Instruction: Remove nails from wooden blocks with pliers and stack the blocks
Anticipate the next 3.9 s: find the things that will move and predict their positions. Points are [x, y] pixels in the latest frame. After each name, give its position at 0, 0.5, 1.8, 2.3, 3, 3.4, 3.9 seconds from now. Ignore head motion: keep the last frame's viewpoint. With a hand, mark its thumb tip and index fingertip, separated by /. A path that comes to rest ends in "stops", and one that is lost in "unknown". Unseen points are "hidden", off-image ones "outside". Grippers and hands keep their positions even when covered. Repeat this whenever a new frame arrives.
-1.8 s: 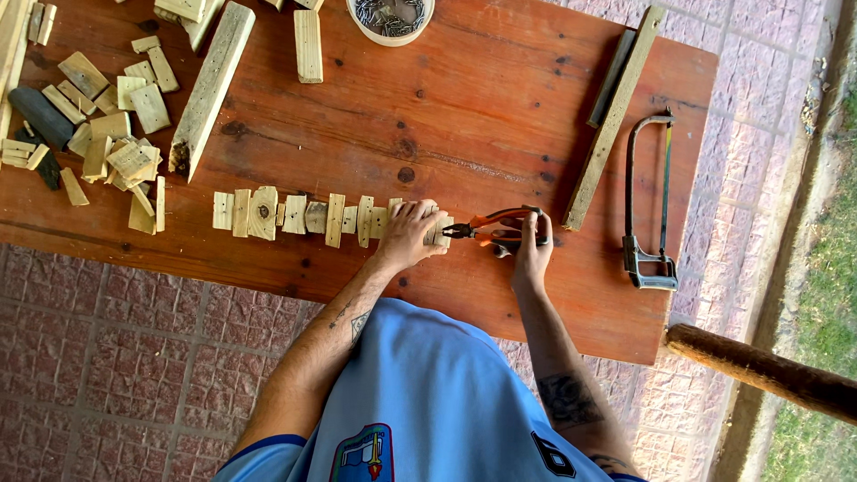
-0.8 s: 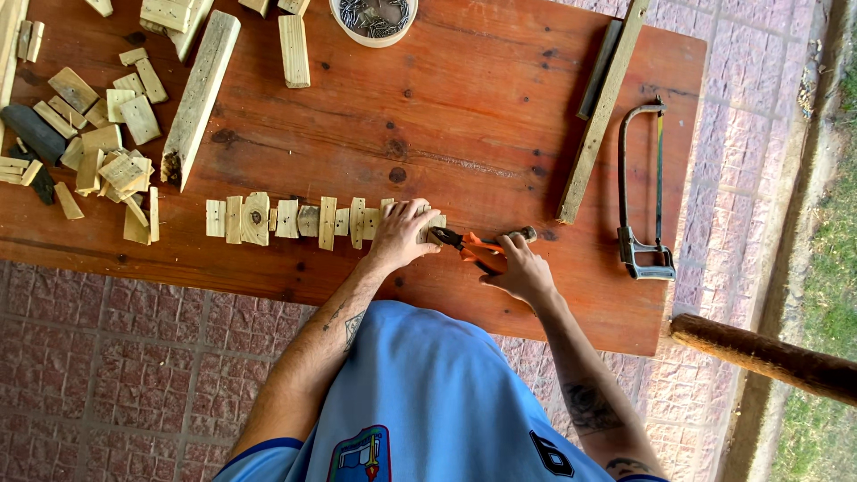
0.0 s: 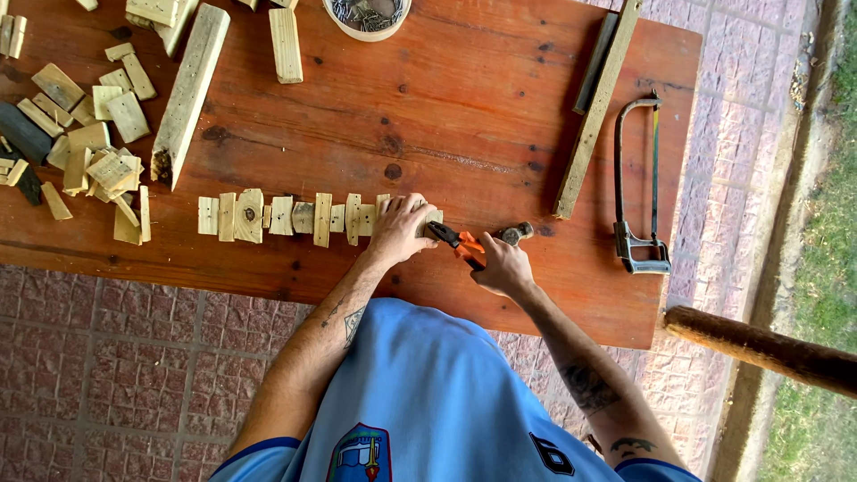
orange-handled pliers: [462, 244] [466, 241] [463, 244] [468, 234] [453, 239] [428, 246] [446, 264]
left hand: [437, 248]/[434, 211] [435, 248]/[430, 213] [436, 248]/[437, 210] [438, 249]/[439, 208] [426, 214]/[424, 206] [407, 205]/[404, 206] [379, 51]/[376, 54]
right hand: [476, 275]/[482, 249] [482, 271]/[481, 245] [481, 273]/[484, 246] [486, 257]/[489, 235] [458, 270]/[453, 251] [428, 268]/[427, 261] [428, 288]/[427, 281]

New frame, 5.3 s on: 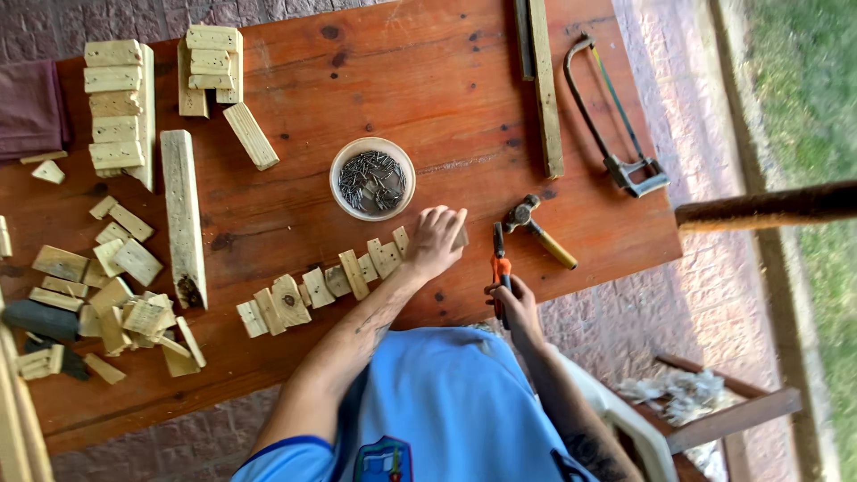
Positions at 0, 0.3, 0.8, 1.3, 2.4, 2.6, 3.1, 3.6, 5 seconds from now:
orange-handled pliers: [502, 266] [482, 260] [480, 243] [478, 251] [478, 245] [478, 244] [475, 245] [462, 194] [459, 247]
small wooden block: [459, 237] [309, 263] [144, 318] hidden hidden hidden hidden hidden hidden
long narrow wooden block: [439, 245] [439, 245] [439, 245] [439, 245] [439, 245] [439, 245] [439, 245] [439, 245] [114, 363]
left hand: [455, 247]/[462, 213] [326, 271]/[292, 245] [203, 320]/[149, 310] [451, 270]/[433, 219] [450, 268]/[435, 216] [451, 267]/[434, 215] [450, 269]/[443, 220] [449, 269]/[444, 219] [168, 331]/[142, 331]
right hand: [489, 292]/[487, 290] [478, 287]/[478, 284] [482, 269]/[482, 264] [501, 270]/[502, 264] [493, 260]/[490, 238] [494, 258]/[490, 237] [493, 253]/[487, 233] [480, 212]/[473, 178] [465, 270]/[473, 262]

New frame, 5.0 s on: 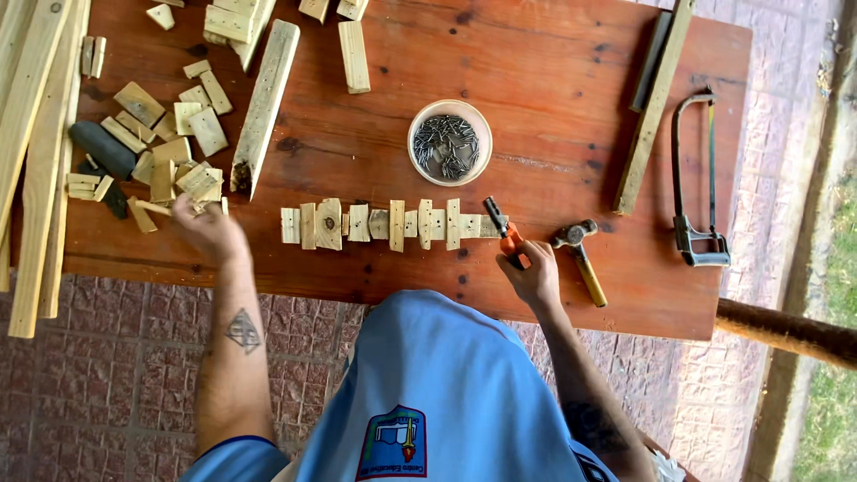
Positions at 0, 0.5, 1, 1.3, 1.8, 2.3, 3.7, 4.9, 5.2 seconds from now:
orange-handled pliers: [508, 234] [505, 243] [508, 237] [505, 236] [510, 229] [505, 233] [505, 240] [500, 170] [500, 172]
long narrow wooden block: [155, 208] [174, 223] stops
short pale wooden block: [470, 226] [470, 226] [470, 226] [470, 226] [470, 226] [470, 226] [470, 226] [477, 228] [403, 211]
left hand: [212, 200]/[190, 189] [472, 241]/[473, 210] [469, 240]/[473, 213] [469, 241]/[475, 214] [468, 239]/[471, 215] [470, 240]/[474, 214] [468, 239]/[470, 214] [475, 243]/[474, 217] [413, 219]/[402, 195]
right hand: [504, 258]/[515, 254] [519, 261]/[524, 256] [525, 250]/[529, 240] [523, 252]/[526, 229] [524, 250]/[521, 225] [518, 247]/[521, 222] [510, 259]/[514, 239] [490, 191]/[507, 194] [490, 197]/[507, 196]

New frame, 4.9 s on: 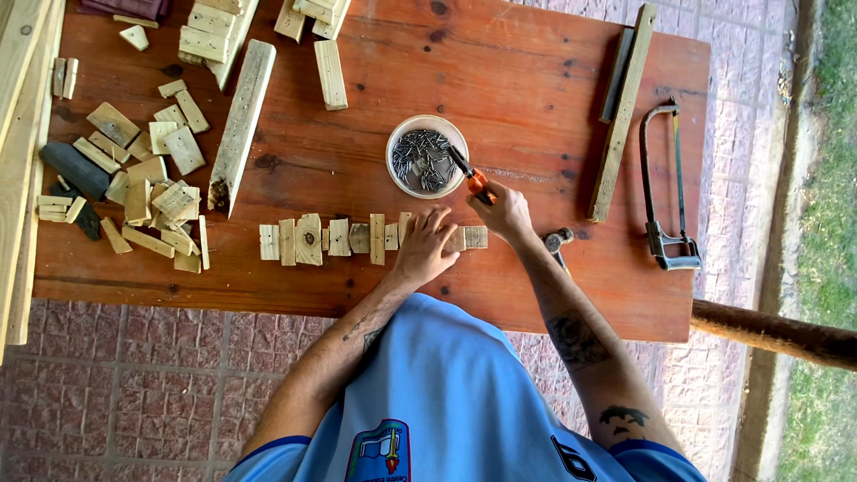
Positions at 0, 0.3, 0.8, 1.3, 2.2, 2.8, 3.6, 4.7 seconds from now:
orange-handled pliers: [475, 181] [475, 183] [446, 239] [465, 248] [469, 240] stops
short pale wooden block: [455, 238] [380, 223] [154, 207] [161, 203] stops
left hand: [454, 253]/[452, 227] [391, 231]/[378, 208] [176, 216]/[125, 203] [392, 238]/[391, 215] [437, 261]/[431, 209] stops
right hand: [466, 201]/[483, 203] [467, 207]/[483, 206] [440, 261]/[453, 264] [467, 268]/[474, 267] [486, 250]/[489, 242] [484, 256]/[482, 232] [485, 244]/[484, 230] [486, 251]/[482, 221]

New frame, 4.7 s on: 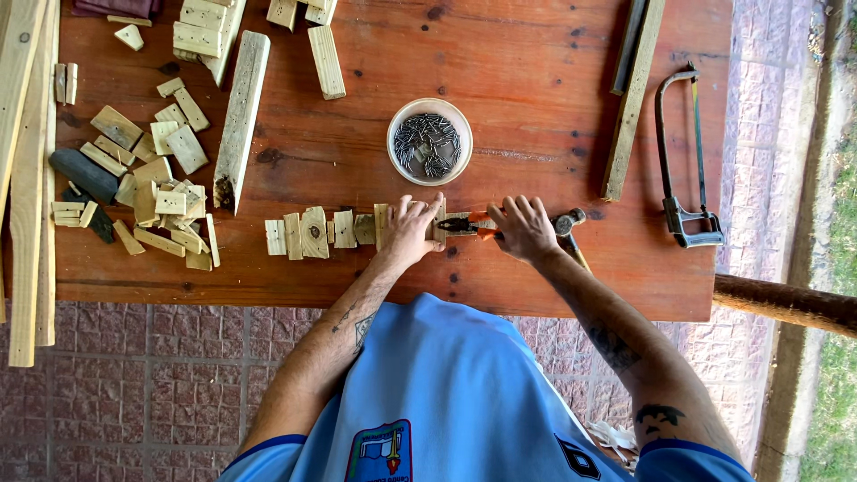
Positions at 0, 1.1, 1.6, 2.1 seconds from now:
orange-handled pliers: [475, 225] [476, 229] [492, 187] [480, 175]
left hand: [444, 248]/[442, 194] [444, 251]/[443, 197] [442, 248]/[444, 196] [426, 220]/[428, 208]
right hand: [497, 236]/[491, 205] [497, 237]/[494, 219] [499, 211]/[511, 196] [476, 199]/[492, 198]

